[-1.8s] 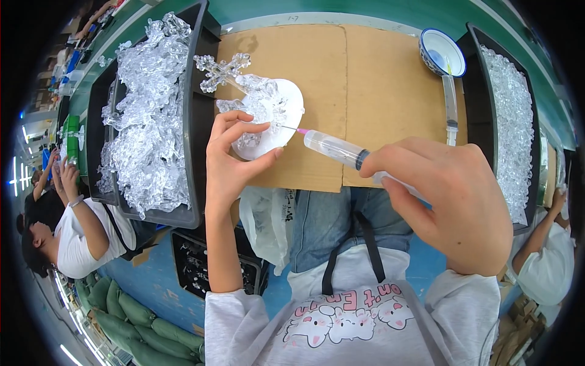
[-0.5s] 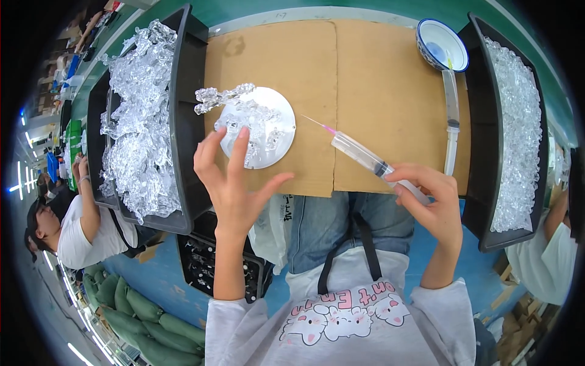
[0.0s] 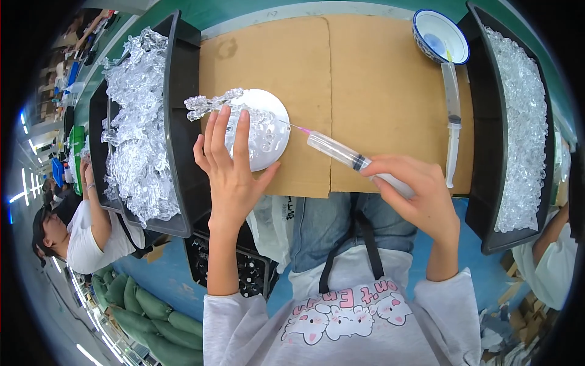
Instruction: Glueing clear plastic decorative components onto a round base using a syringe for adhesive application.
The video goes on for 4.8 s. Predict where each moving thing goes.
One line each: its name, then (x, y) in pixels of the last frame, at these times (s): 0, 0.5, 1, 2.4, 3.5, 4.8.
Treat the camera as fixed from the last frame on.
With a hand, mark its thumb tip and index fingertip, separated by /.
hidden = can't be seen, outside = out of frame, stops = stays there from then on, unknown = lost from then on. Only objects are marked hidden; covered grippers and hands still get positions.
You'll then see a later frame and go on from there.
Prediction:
syringe with pink needle: (356, 161) (348, 158) (345, 158) (329, 150) stops
left hand: (272, 161)/(250, 113) (269, 159)/(260, 112) (254, 164)/(273, 120) (248, 162)/(259, 104) (249, 163)/(261, 105) (251, 161)/(257, 110)
right hand: (383, 181)/(372, 171) (373, 176)/(362, 168) (370, 177)/(359, 168) (359, 174)/(348, 162) (356, 162)/(351, 156) (363, 166)/(360, 158)

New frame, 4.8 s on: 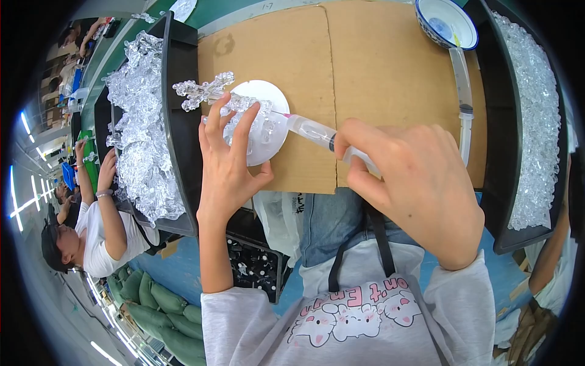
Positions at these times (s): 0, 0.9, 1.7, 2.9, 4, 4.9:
syringe with pink needle: (331, 140) (359, 142) (390, 102) (395, 101) stops
white round base with clear cross and figurines: (254, 122) (257, 122) (255, 120) (242, 124) (250, 118) outside
white round base with clear cross and figurines: (184, 8) (184, 8) (184, 8) (184, 8) outside (253, 119)
left hand: (255, 157)/(257, 105) (259, 161)/(268, 113) (260, 160)/(268, 116) (152, 12)/outside unknown
right hand: (367, 161)/(365, 153) (390, 165)/(380, 155) (411, 137)/(404, 114) (269, 124)/(266, 102) (251, 98)/(246, 86) outside

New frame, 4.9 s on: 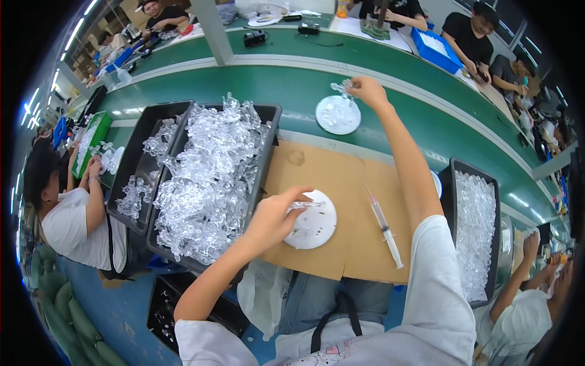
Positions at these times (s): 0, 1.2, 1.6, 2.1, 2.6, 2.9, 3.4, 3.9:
white round base with clear cross and figurines: (338, 114) (399, 151) stops
large clear plastic figurine: hidden hidden hidden (194, 115) (189, 138) (318, 267) (339, 266) (347, 256)
left hand: (299, 209)/(306, 190) (208, 135)/(213, 123) (202, 128)/(203, 123) (197, 128)/(197, 117) (179, 151)/(173, 142) (295, 274)/(288, 263) (314, 273)/(314, 257) (326, 265)/(326, 247)
right hand: (345, 93)/(348, 88) (449, 262)/(451, 240) (436, 280)/(440, 259) (426, 284)/(429, 264) (410, 282)/(412, 263) (355, 286)/(358, 253) (352, 267)/(348, 252) (357, 258)/(354, 244)

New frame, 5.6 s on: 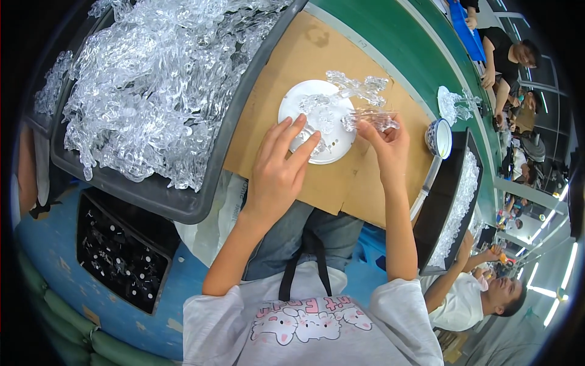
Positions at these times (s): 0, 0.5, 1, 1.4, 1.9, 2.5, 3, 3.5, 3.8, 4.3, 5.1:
large clear plastic figurine: (369, 120) (365, 120) (356, 126) (367, 122) (367, 120) (363, 114) (360, 120) (370, 121) (368, 120) (356, 123) (360, 125)
right hand: (359, 123)/(367, 117) (357, 124)/(367, 119) (345, 129)/(366, 124) (350, 124)/(367, 122) (353, 124)/(364, 110) (364, 117)/(369, 119) (357, 129)/(365, 114) (368, 126)/(364, 127) (365, 126)/(365, 125) (353, 132)/(358, 118) (344, 128)/(352, 115)

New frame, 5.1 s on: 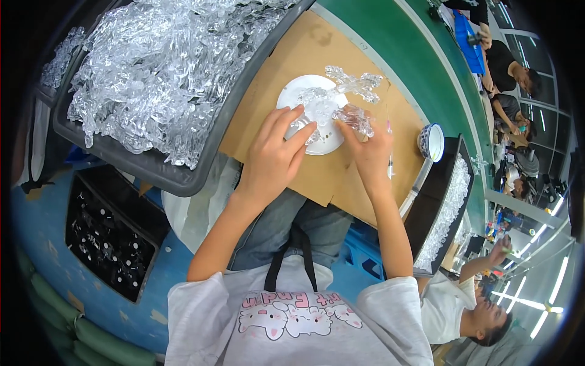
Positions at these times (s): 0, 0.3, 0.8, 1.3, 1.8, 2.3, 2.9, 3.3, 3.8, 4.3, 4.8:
white round base with clear cross and figurines: (313, 114) (312, 114) (312, 114) (315, 116) (315, 122) (315, 123) (322, 123) (327, 125) stops
large clear plastic figurine: (354, 120) (355, 116) (356, 119) (367, 122) (365, 123) (360, 128) (355, 128) (356, 123) stops
small clear plastic figurine: hidden hidden hidden hidden hidden hidden hidden hidden (446, 211) (376, 207) (332, 146)
left hand: (299, 146)/(311, 126) (301, 146)/(312, 127) (303, 144)/(317, 125) (309, 142)/(320, 126) (311, 151)/(332, 135) (308, 153)/(330, 139) (298, 151)/(317, 137) (289, 149)/(306, 133) (279, 184)/(296, 168) (361, 219)/(372, 198) (316, 156)/(331, 142)
right hand: (339, 124)/(347, 112) (341, 125)/(351, 111) (346, 127)/(353, 114) (356, 126)/(362, 114) (359, 128)/(359, 127) (348, 139)/(354, 126) (346, 143)/(356, 127) (440, 210)/(445, 205) (441, 212)/(446, 206) (374, 222)/(382, 206) (375, 189)/(387, 175)

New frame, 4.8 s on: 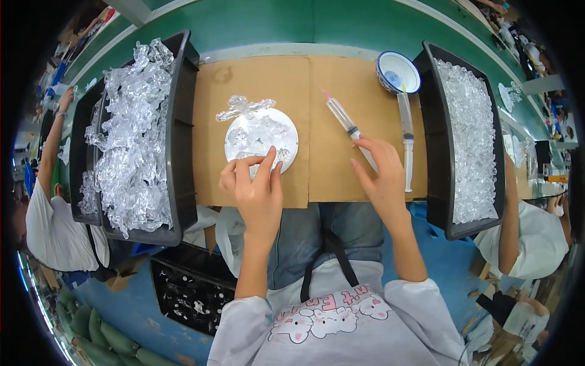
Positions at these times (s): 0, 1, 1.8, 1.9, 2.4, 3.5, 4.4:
syringe with pink needle: (355, 134) (351, 191) (353, 192) (354, 191) (353, 195) (341, 204) (342, 196)
small clear plastic figurine: (281, 154) (275, 159) (261, 156) (262, 155) (263, 155) (270, 151) (275, 151)
left hand: (275, 169)/(274, 153) (270, 169)/(272, 155) (261, 163)/(257, 151) (261, 165)/(258, 152) (262, 165)/(260, 157) (264, 164)/(267, 154) (266, 179)/(273, 160)
right hand: (356, 164)/(357, 144) (359, 215)/(356, 200) (360, 217)/(358, 203) (361, 216)/(359, 202) (360, 219)/(358, 206) (350, 228)/(345, 217) (358, 218)/(348, 206)

